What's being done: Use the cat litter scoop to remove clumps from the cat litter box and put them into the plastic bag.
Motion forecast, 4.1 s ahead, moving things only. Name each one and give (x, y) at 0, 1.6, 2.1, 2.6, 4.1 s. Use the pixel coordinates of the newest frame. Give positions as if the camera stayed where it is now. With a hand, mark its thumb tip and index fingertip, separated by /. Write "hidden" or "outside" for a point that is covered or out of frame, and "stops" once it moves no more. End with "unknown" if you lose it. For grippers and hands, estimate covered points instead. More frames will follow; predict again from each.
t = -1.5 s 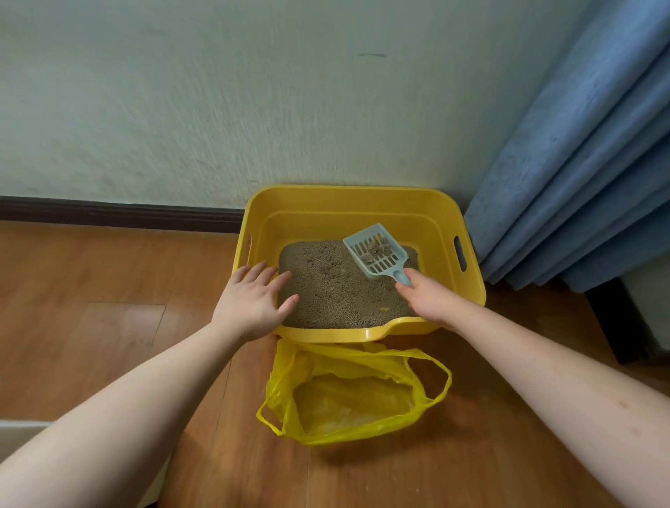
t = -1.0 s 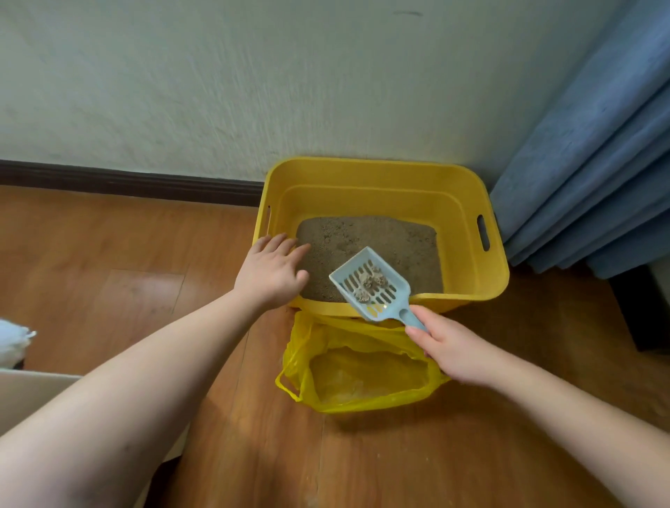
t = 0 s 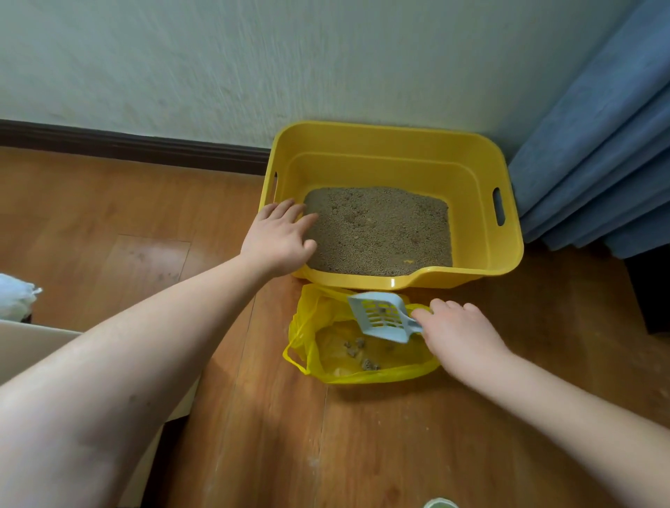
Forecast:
light blue slotted litter scoop: (384, 317) (362, 212) (364, 204) (371, 213) (379, 316)
right hand: (425, 321)/(414, 312) (357, 236)/(356, 237) (360, 223)/(361, 231) (370, 240)/(371, 247) (409, 347)/(409, 333)

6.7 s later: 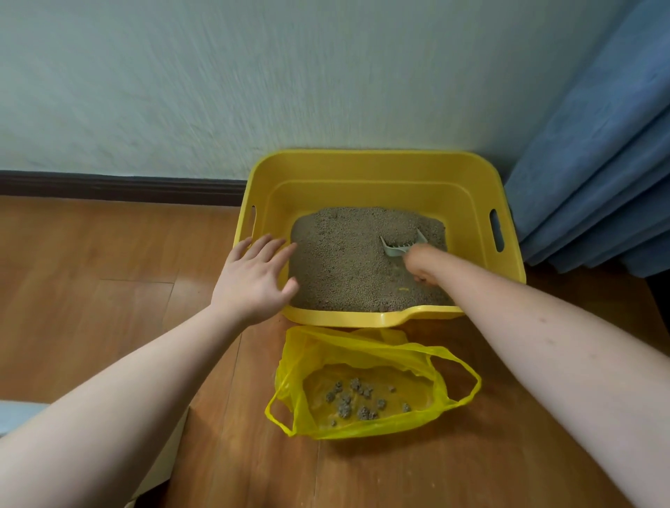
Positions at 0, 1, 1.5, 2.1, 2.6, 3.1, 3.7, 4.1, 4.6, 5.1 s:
light blue slotted litter scoop: (402, 246) (411, 232) (421, 231) (369, 317) (372, 359) (405, 259) (383, 286) (355, 267) (323, 242) (325, 237)
right hand: (414, 268)/(414, 268) (420, 256)/(423, 263) (436, 261)/(440, 266) (403, 349)/(406, 336) (440, 366)/(417, 358) (429, 279)/(436, 280) (403, 285)/(413, 288) (374, 275)/(382, 274) (331, 254)/(337, 258) (314, 255)/(321, 244)

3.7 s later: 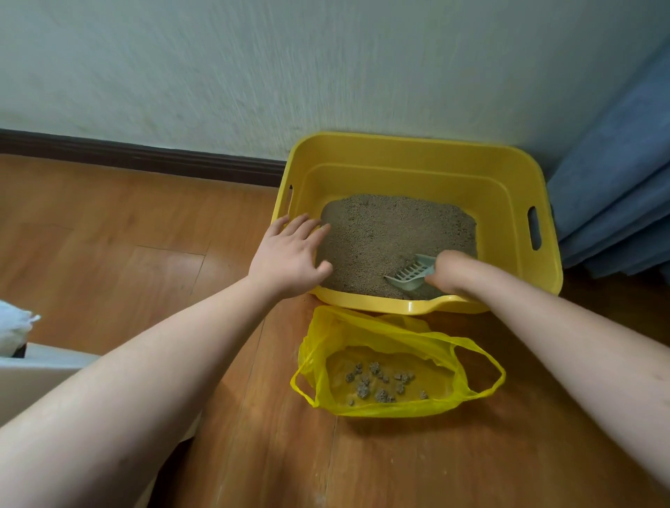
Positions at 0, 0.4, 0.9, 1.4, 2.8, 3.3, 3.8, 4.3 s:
light blue slotted litter scoop: (411, 274) (384, 254) (354, 227) (355, 223) (395, 242) (402, 281) (398, 355) (397, 359)
right hand: (432, 275)/(441, 279) (402, 263)/(410, 263) (361, 239)/(366, 245) (344, 240)/(350, 230) (392, 270)/(393, 279) (413, 321)/(418, 331) (440, 379)/(437, 373) (459, 366)/(441, 359)

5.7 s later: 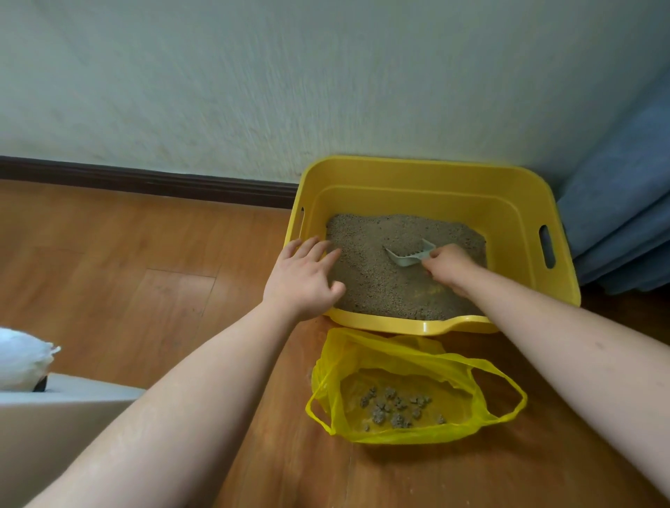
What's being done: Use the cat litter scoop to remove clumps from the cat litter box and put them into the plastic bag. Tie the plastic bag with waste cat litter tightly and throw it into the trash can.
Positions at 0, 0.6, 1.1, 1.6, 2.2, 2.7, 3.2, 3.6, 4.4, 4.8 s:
yellow plastic bag: (403, 390) (403, 390) (403, 390) (399, 389) (403, 457) hidden hidden hidden hidden hidden
left hand: (341, 276)/(339, 244) (341, 279)/(342, 245) (352, 296)/(362, 270) (315, 434)/(333, 398) outside unknown
right hand: (423, 262)/(430, 259) (434, 259)/(440, 265) (444, 364)/(441, 364) (479, 383)/(487, 361) outside unknown

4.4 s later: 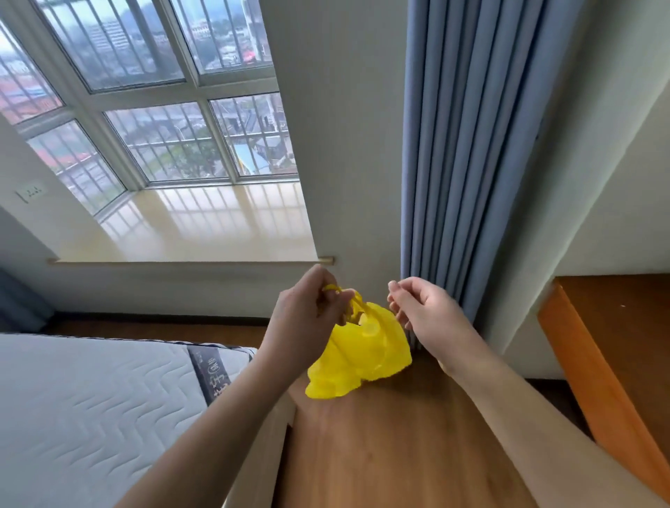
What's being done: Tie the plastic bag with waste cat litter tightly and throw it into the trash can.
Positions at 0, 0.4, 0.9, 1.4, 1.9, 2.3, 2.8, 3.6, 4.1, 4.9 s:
yellow plastic bag: (357, 351) (301, 395) (168, 484) outside outside outside hidden hidden hidden hidden
left hand: (348, 292)/(333, 301) (310, 297)/(294, 315) (200, 395)/(165, 411) (169, 406)/(154, 437) (209, 414)/(200, 444) outside outside unknown
right hand: (389, 283)/(382, 301) (317, 305)/(309, 333) (217, 388)/(206, 394) (216, 477)/(213, 485) outside outside unknown

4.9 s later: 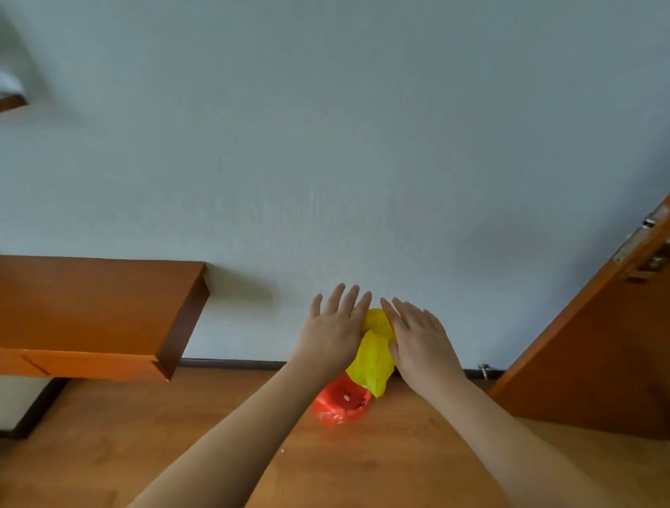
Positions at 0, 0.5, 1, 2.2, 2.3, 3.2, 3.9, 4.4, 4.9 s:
yellow plastic bag: (373, 352) (349, 309) (361, 296) (347, 383) stops
left hand: (361, 322)/(366, 290) (347, 290)/(346, 267) (359, 283)/(357, 272) (342, 376)/(344, 367) (342, 379)/(344, 369) (345, 380)/(341, 368) (337, 329)/(332, 319) (297, 302)/(297, 279) (344, 312)/(348, 275)
right hand: (386, 334)/(384, 295) (358, 294)/(360, 266) (365, 289)/(365, 273) (352, 381)/(350, 367) (351, 383)/(349, 369) (351, 381)/(354, 369) (349, 338)/(352, 327) (316, 307)/(321, 289) (364, 328)/(373, 301)

